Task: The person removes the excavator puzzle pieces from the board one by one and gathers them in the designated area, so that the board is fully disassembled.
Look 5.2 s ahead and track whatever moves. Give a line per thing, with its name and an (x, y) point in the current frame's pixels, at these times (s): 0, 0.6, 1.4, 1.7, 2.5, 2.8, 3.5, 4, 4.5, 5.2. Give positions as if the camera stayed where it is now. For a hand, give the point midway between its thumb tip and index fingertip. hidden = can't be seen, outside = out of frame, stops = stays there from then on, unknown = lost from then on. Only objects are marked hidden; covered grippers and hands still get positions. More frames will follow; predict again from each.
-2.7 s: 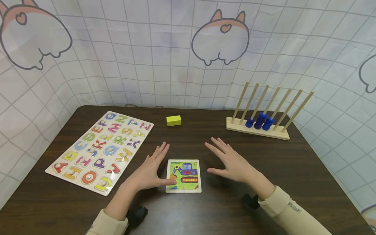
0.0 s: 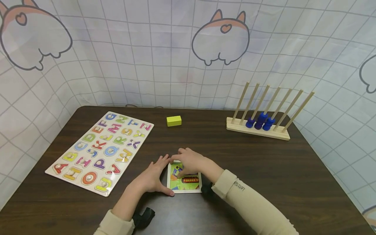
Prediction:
green corner jigsaw piece with excavator arm: (176, 167) (176, 168) (176, 167) (176, 166) (180, 166) (184, 166) (200, 161) (213, 158) (218, 158) (219, 158)
right hand: (174, 168) (175, 169) (176, 169) (176, 169) (179, 164) (183, 164) (199, 160) (212, 156) (217, 156) (218, 156)

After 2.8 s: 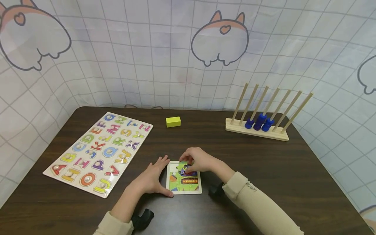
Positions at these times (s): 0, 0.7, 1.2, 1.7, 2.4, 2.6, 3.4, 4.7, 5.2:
green corner jigsaw piece with excavator arm: (183, 166) (200, 162) (212, 159) (217, 159) stops
right hand: (182, 165) (198, 160) (211, 157) (216, 157) (217, 157) (218, 157) (204, 160) (181, 167) (181, 168)

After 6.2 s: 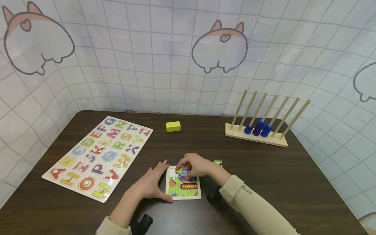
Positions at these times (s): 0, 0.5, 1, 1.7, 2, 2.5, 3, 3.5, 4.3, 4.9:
jigsaw piece with blue excavator cab: (183, 171) (183, 171) (185, 170) (205, 165) (214, 164) (227, 164) (232, 164) stops
right hand: (180, 172) (180, 171) (184, 169) (205, 163) (213, 163) (225, 163) (231, 162) (231, 162) (230, 163) (228, 161)

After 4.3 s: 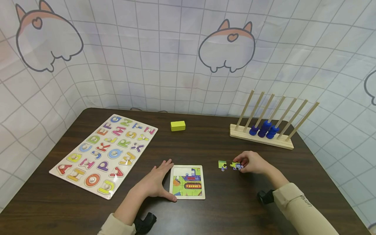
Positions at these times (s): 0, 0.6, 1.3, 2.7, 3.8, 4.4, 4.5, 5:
right hand: (234, 164) (233, 162) (219, 163) (195, 170) (194, 175) (194, 174) (194, 173) (195, 170)

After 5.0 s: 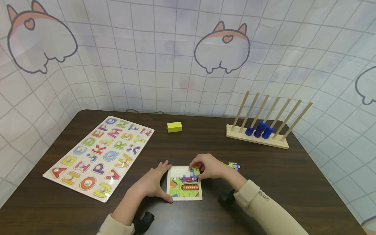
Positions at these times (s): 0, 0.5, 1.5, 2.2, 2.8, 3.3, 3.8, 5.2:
green corner jigsaw piece with cab edge: (194, 172) (200, 172) (221, 168) (235, 165) (246, 165) (246, 166) (247, 166) hidden
right hand: (192, 171) (198, 169) (217, 166) (232, 163) (243, 163) (243, 164) (244, 165) (233, 162)

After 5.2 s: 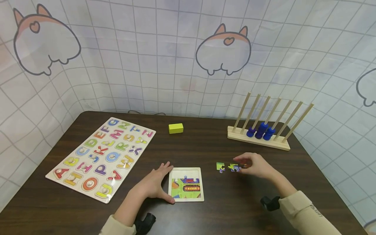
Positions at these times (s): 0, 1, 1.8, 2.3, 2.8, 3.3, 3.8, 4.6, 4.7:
green jigsaw piece with orange patch: (177, 184) (177, 184) (177, 184) (177, 184) (177, 184) (177, 183) (178, 182) (182, 180) (183, 179)
right hand: (234, 163) (203, 171) (182, 178) (179, 180) (179, 182) (179, 182) (179, 182) (184, 179) (185, 178)

